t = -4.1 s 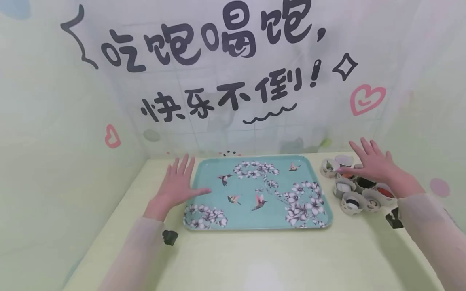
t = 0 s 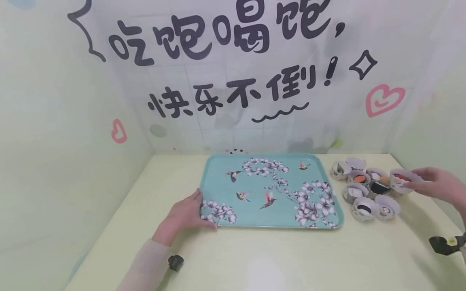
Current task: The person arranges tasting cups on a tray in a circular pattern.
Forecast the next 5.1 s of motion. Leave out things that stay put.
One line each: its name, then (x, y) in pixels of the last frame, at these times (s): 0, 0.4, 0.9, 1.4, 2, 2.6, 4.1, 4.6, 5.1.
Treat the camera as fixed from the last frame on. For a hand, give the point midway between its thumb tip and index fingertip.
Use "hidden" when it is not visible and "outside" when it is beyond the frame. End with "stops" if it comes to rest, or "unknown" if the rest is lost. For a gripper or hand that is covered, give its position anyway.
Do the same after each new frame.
paper cup with red-topped sushi: (403, 180) (384, 168) (357, 158) (327, 155) (295, 158) (274, 158) (266, 159) stops
right hand: (402, 176) (384, 163) (353, 155) (321, 152) (288, 155) (268, 156) (267, 154) (274, 158) (286, 166)

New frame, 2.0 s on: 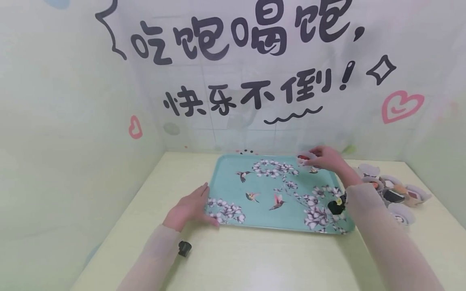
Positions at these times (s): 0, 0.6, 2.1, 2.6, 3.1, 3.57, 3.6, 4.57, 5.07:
paper cup with red-topped sushi: (307, 161) (285, 160) (277, 161) stops
right hand: (300, 158) (279, 157) (278, 156) (286, 160) (297, 169) (324, 176) (326, 176) (385, 191) (409, 203)

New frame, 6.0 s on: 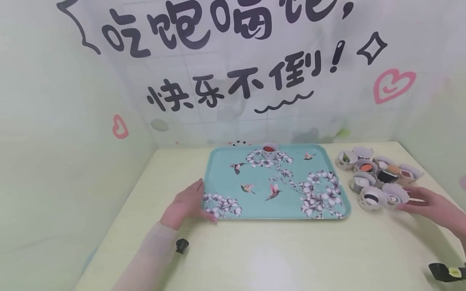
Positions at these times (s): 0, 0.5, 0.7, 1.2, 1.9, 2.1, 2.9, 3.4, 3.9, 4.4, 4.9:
paper cup with white sushi roll: (394, 196) (395, 197) (396, 198) (402, 189) (374, 176) (364, 174) (316, 162) (301, 155) (290, 156) stops

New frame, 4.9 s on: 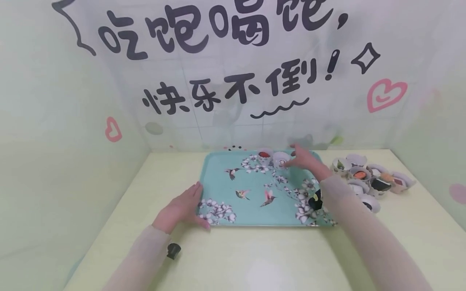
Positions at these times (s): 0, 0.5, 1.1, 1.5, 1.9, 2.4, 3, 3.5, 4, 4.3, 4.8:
paper cup with black-banded sushi: (369, 205) (369, 205) (369, 205) (369, 205) (369, 205) (369, 205) (366, 204) (366, 205) (361, 199) (354, 194) (332, 184)
right hand: (280, 155) (288, 153) (301, 157) (322, 164) (349, 177) (365, 192) (363, 201) (362, 202) (358, 197) (350, 192) (326, 182)

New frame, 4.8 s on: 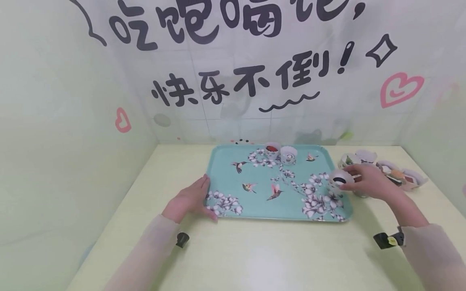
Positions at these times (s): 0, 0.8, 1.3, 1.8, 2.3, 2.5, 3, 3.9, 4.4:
paper cup with black-banded sushi: (340, 181) (310, 172) (304, 168) (301, 164) stops
right hand: (334, 179) (303, 169) (296, 165) (296, 161) (301, 161) (308, 162) (329, 164) (362, 173) (366, 180)

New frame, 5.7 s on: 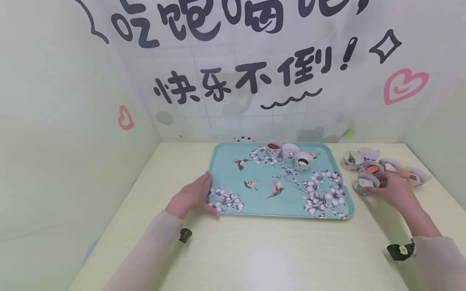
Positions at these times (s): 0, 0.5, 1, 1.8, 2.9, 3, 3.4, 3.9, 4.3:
paper cup with white-topped sushi: (366, 184) (366, 185) (365, 185) (369, 182) (352, 179) (351, 178) (338, 176) (329, 174) (323, 174)
right hand: (364, 182) (363, 182) (362, 180) (365, 179) (347, 175) (345, 174) (334, 172) (324, 171) (318, 171)

